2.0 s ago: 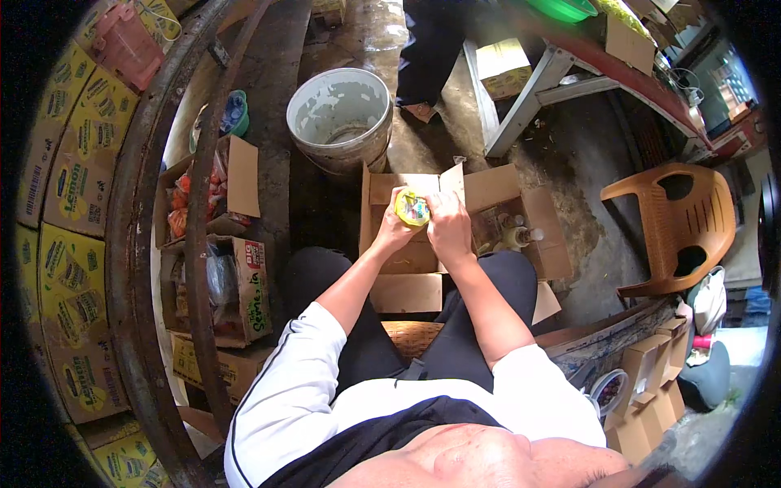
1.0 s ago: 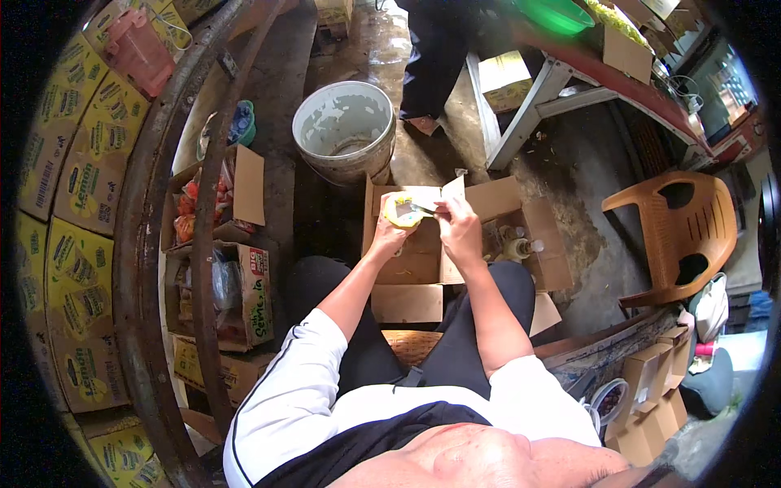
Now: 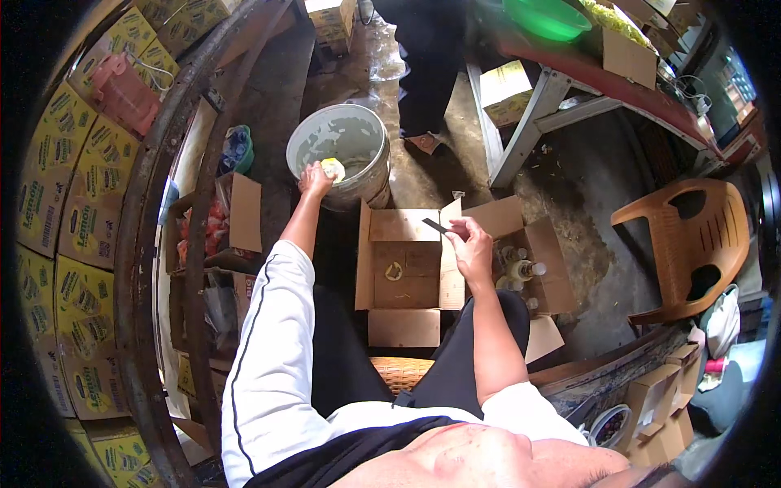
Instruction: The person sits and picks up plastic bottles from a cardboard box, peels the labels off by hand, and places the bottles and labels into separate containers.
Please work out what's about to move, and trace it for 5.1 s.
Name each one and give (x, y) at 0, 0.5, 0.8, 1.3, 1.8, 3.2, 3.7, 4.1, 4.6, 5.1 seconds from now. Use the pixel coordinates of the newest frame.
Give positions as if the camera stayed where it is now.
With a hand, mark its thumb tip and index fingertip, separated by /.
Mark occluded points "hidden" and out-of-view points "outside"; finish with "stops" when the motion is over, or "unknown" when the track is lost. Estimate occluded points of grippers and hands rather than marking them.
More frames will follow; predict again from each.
clear plastic cup with yellow rim: (328, 172) (321, 174) (316, 174) (318, 173) (311, 179) (312, 172) (337, 184) (375, 220) (375, 232) (374, 234)
small dark knife blade: (437, 227) (431, 227) (428, 229) (426, 230) (425, 231) (421, 240) (428, 235) (424, 227) (399, 250) (400, 251)
left hand: (340, 177)/(320, 165) (320, 185)/(307, 164) (317, 188)/(308, 171) (321, 182)/(311, 175) (313, 183)/(313, 193) (325, 193)/(310, 189) (338, 210)/(325, 201) (386, 242)/(373, 217) (381, 242)/(366, 219) (379, 242)/(366, 221)
right hand: (451, 234)/(454, 223) (443, 233)/(446, 223) (441, 235)/(445, 224) (440, 237)/(442, 225) (440, 237)/(441, 226) (435, 244)/(435, 233) (432, 241)/(436, 234) (435, 237)/(437, 235) (415, 257)/(414, 253) (419, 263)/(414, 256)

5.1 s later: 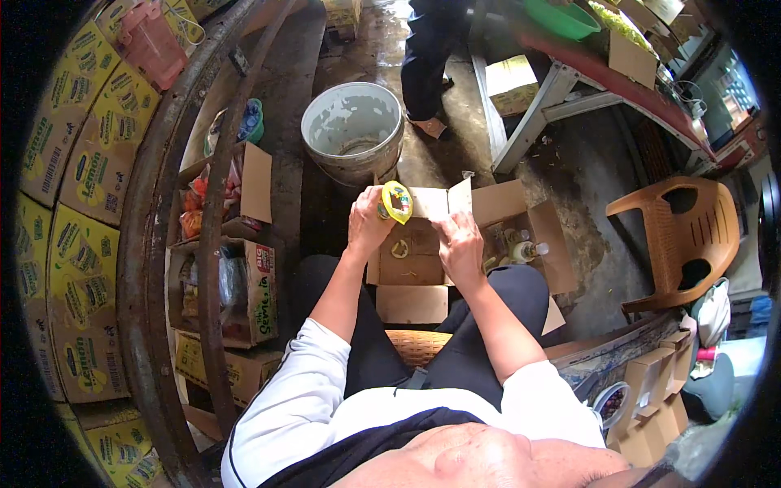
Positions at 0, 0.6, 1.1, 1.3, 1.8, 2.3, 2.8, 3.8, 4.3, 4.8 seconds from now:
clear plastic cup with yellow rim: (393, 204) (402, 213) (401, 220) (399, 224) (404, 219) (400, 226) (402, 218) (402, 219) (407, 225) (398, 228)
left hand: (397, 212)/(385, 191) (405, 222)/(396, 200) (407, 239)/(408, 219) (404, 245)/(408, 227) (402, 235)/(400, 212) (412, 242)/(412, 222) (406, 233)/(406, 216) (405, 234)/(408, 217) (413, 238)/(411, 222) (418, 245)/(413, 227)

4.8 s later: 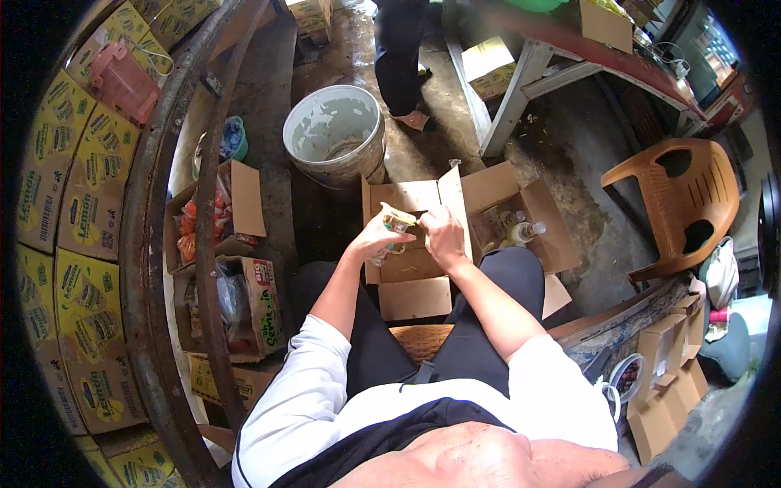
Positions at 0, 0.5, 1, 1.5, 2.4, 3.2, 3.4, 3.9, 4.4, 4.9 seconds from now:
clear plastic cup with yellow rim: (392, 224) (393, 227) (392, 215) (393, 218) (399, 217) (390, 222) (393, 227) (409, 227) (409, 234) (412, 236)
left hand: (413, 240)/(407, 222) (410, 237)/(406, 225) (405, 226)/(394, 211) (406, 228)/(400, 218) (407, 231)/(404, 213) (402, 232)/(391, 210) (409, 229)/(394, 208) (409, 230)/(404, 228) (409, 229)/(405, 228) (412, 233)/(411, 230)
right hand: (428, 227)/(426, 224) (429, 225)/(428, 225) (432, 226)/(431, 225) (430, 226)/(429, 224) (436, 227)/(431, 223) (437, 224)/(437, 220) (444, 231)/(444, 226) (444, 226)/(446, 223) (428, 235)/(431, 235) (425, 235)/(425, 229)

